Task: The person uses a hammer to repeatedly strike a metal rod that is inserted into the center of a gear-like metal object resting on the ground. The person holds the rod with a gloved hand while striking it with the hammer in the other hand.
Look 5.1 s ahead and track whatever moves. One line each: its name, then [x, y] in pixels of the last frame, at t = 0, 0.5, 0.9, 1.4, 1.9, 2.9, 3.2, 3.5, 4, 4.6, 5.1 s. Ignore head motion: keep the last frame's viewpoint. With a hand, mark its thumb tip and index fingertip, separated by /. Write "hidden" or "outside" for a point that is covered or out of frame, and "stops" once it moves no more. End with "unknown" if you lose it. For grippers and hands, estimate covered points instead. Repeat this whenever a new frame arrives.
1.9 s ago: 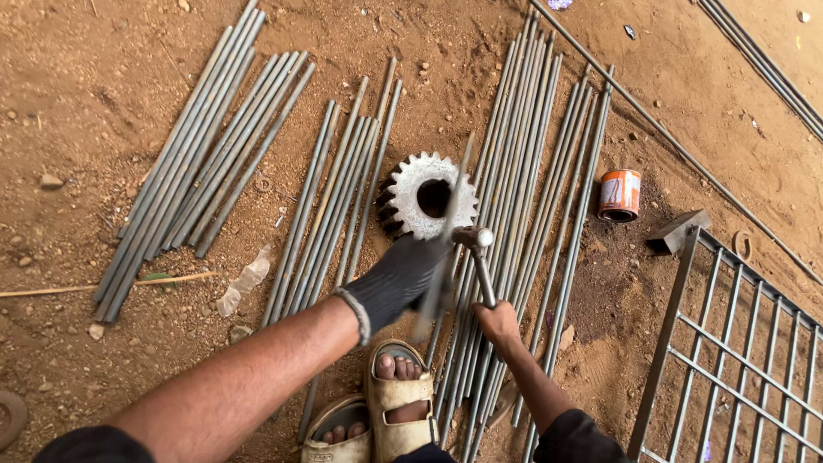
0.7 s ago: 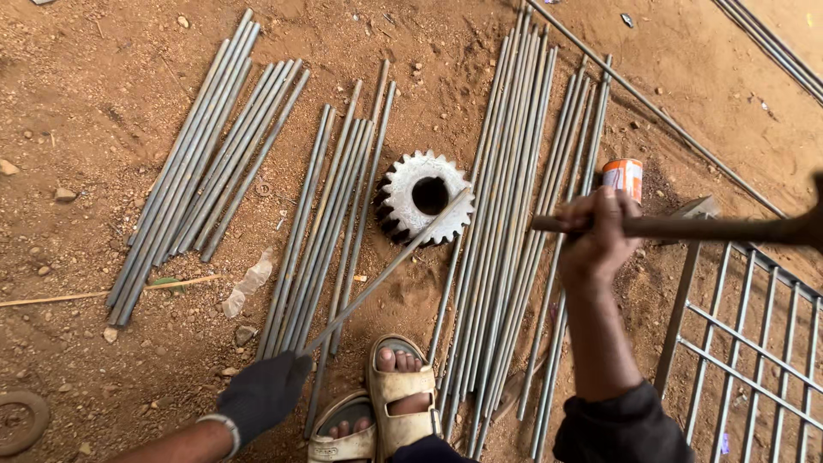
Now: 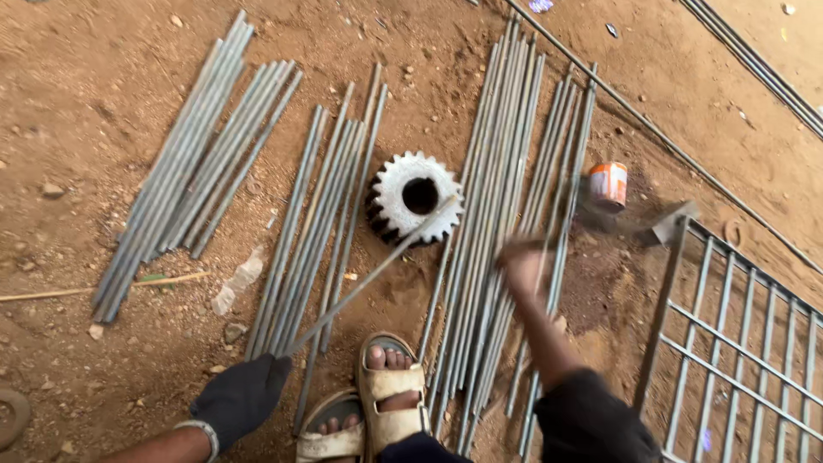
metal-handled hammer: [566, 231] [459, 260] [487, 244] [508, 223] [794, 214] [500, 215] [620, 190] [674, 219] [765, 207] [570, 154] [488, 211]
thin steel rod: [370, 275] [372, 263] [352, 258] [342, 253] [329, 253] [338, 244] [340, 247] [340, 245] [332, 249] [343, 241] [345, 238]
left hand: [286, 362]/[272, 385] [290, 337]/[280, 366] [249, 320]/[229, 354] [228, 307]/[203, 332] [222, 307]/[197, 341] [235, 299]/[209, 332] [233, 298]/[208, 328] [237, 297]/[210, 325] [231, 297]/[203, 324] [239, 293]/[212, 324] [239, 285]/[216, 318]
right hand: [500, 225]/[502, 237] [464, 305]/[470, 311] [469, 287]/[474, 302] [485, 251]/[485, 262] [742, 176]/[697, 197] [527, 239]/[495, 259] [592, 232]/[549, 263] [583, 231]/[533, 237] [721, 239]/[630, 228] [558, 209]/[518, 228] [492, 250]/[472, 276]

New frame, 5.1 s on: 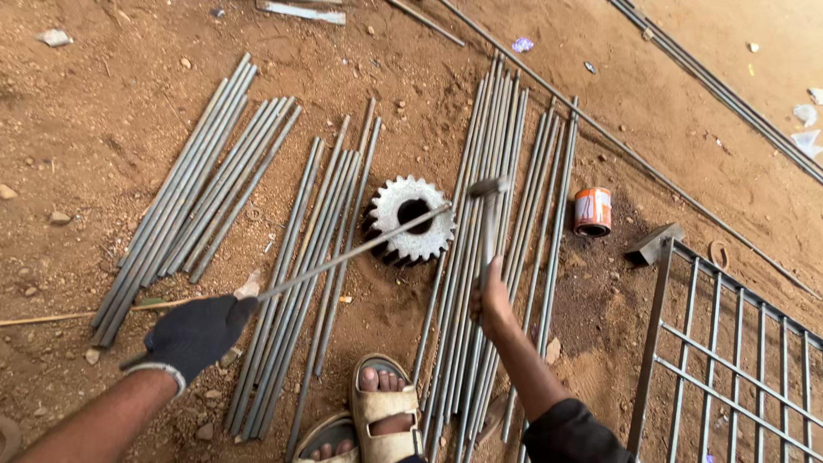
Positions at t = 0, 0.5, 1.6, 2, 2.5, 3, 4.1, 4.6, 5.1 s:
metal-handled hammer: [489, 225] [570, 220] [579, 221] [508, 220] [465, 259] [465, 259] [587, 216] [563, 225] [507, 242]
thin steel rod: [351, 253] [344, 257] [347, 259] [347, 264] [397, 220] [425, 213] [385, 266] [390, 274] [378, 256]
left hand: [250, 301]/[227, 334] [248, 309]/[221, 335] [251, 314]/[220, 337] [257, 321]/[225, 340] [354, 283]/[350, 306] [419, 204]/[434, 239] [313, 354]/[313, 383] [316, 365]/[303, 389] [307, 346]/[303, 369]
right hand: [494, 263]/[475, 288] [525, 245]/[502, 253] [577, 260]/[539, 276] [504, 260]/[494, 292] [477, 301]/[475, 323] [475, 299]/[476, 319] [539, 271]/[512, 281] [542, 276]/[522, 300] [501, 287]/[495, 311]

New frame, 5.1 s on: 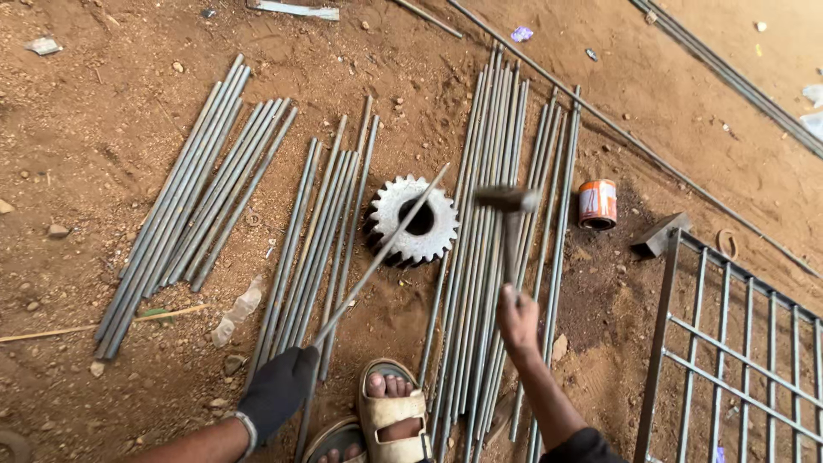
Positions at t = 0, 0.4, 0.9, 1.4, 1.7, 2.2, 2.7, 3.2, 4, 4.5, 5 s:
metal-handled hammer: [511, 238] [461, 247] [468, 268] [469, 274] [466, 273] [666, 210] [643, 193] [475, 251] [471, 260] [472, 265] [679, 205]
thin steel rod: [381, 256] [388, 258] [400, 274] [425, 264] [409, 264] [374, 274] [371, 272] [374, 273] [434, 267] [418, 268] [397, 242]
left hand: [312, 348]/[310, 371] [326, 350]/[318, 376] [385, 297]/[389, 328] [422, 254]/[426, 308] [408, 284]/[398, 318] [297, 360]/[284, 393] [293, 360]/[280, 394] [290, 357]/[277, 389] [438, 266]/[435, 328] [423, 289]/[408, 321] [325, 313]/[309, 331]
right hand: [505, 283]/[500, 307] [470, 286]/[464, 299] [475, 308]/[481, 322] [475, 314]/[479, 322] [474, 317]/[471, 332] [585, 266]/[546, 261] [601, 249]/[560, 261] [483, 294]/[475, 319] [478, 313]/[474, 307] [477, 306]/[473, 322] [589, 265]/[548, 264]

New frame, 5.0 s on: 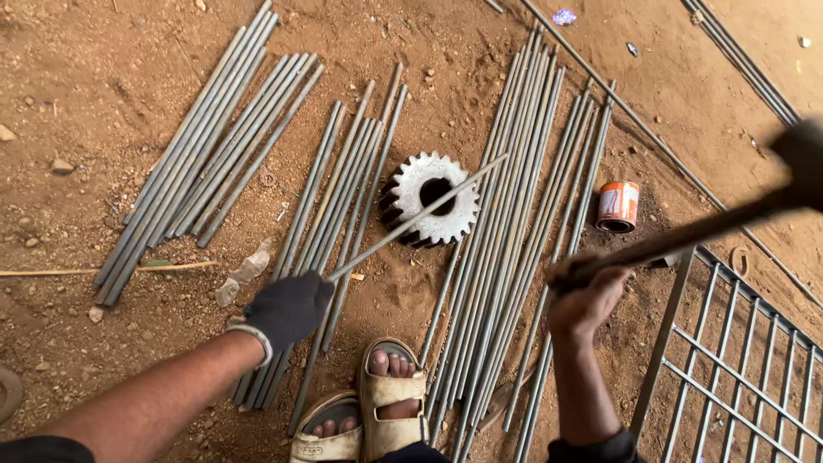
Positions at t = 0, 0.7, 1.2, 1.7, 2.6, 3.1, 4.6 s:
metal-handled hammer: [720, 223] [486, 252] [485, 251] [486, 255] [706, 214] [482, 256] [554, 225]
thin steel rod: [411, 223] [408, 264] [457, 254] [401, 257] [399, 240] [397, 247] [429, 138]
left hand: [330, 286]/[312, 303] [385, 321]/[375, 339] [461, 250]/[451, 300] [362, 327]/[346, 338] [312, 319]/[296, 352] [311, 323]/[295, 356] [371, 241]/[391, 215]
right hand: [613, 272]/[568, 265] [487, 294]/[483, 320] [479, 311]/[473, 313] [491, 310]/[482, 328] [612, 265]/[569, 275] [503, 301]/[494, 323] [548, 294]/[523, 313]

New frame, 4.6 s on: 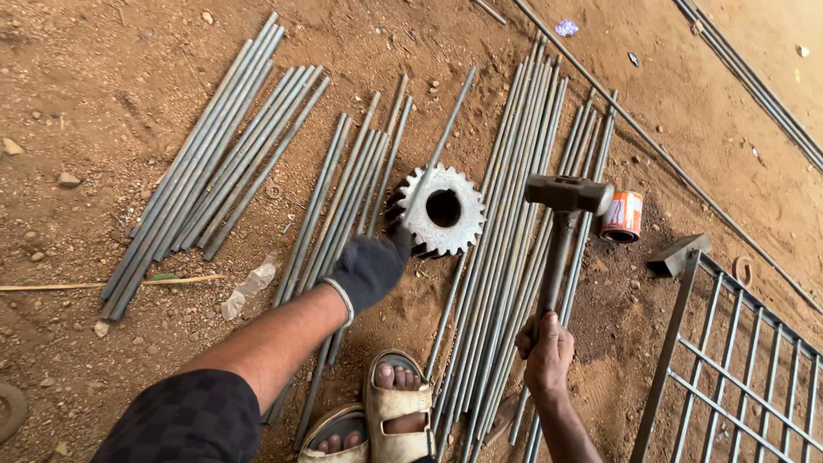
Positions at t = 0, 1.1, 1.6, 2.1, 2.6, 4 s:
metal-handled hammer: [559, 244] [474, 262] [472, 261] [474, 286] [547, 232] [752, 226]
thin steel rod: [435, 157] [433, 200] [450, 226] [462, 218] [408, 248] [383, 290]
left hand: [376, 259]/[396, 233] [381, 303]/[365, 268] [447, 250]/[444, 285] [465, 228]/[471, 263] [336, 337]/[324, 361] [295, 398]/[281, 409]
right hand: [554, 313]/[529, 333] [485, 314]/[486, 332] [478, 315]/[477, 334] [475, 318]/[473, 339] [541, 307]/[516, 321] [621, 271]/[589, 275]

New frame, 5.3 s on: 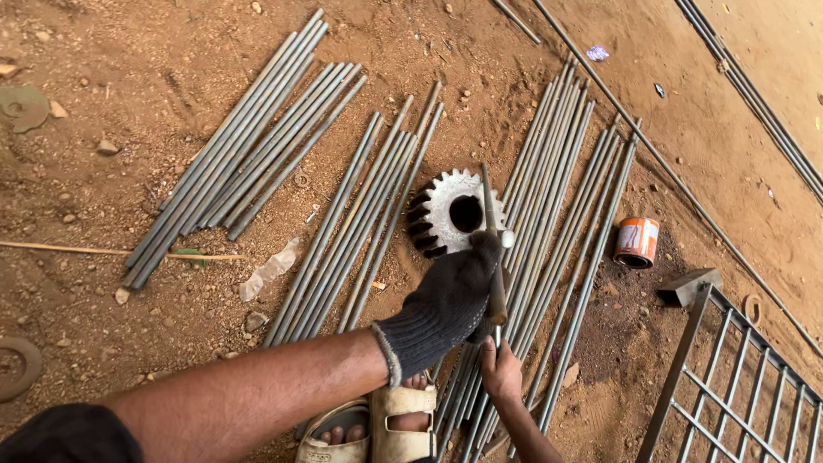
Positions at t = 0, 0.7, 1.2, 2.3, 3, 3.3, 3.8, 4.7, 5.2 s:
metal-handled hammer: [499, 280] [520, 258] [503, 245] [507, 302] [621, 268] [501, 249] [494, 282] [498, 313] [499, 315]
thin steel rod: [491, 238] [479, 189] [485, 180] [521, 199] [483, 217] [483, 218] [475, 254] [528, 212] [527, 218]
left hand: [494, 248]/[503, 285] [429, 254]/[421, 274] [427, 243]/[427, 260] [520, 204]/[533, 240] [420, 301]/[411, 309] [421, 299]/[413, 314] [460, 288]/[462, 313] [526, 210]/[534, 258] [528, 226]/[530, 271]
right hand: [488, 337]/[490, 350] [500, 309]/[503, 325] [487, 296]/[490, 303] [496, 341]/[503, 349] [534, 300]/[534, 323] [500, 294]/[497, 309] [490, 337]/[493, 345] stops

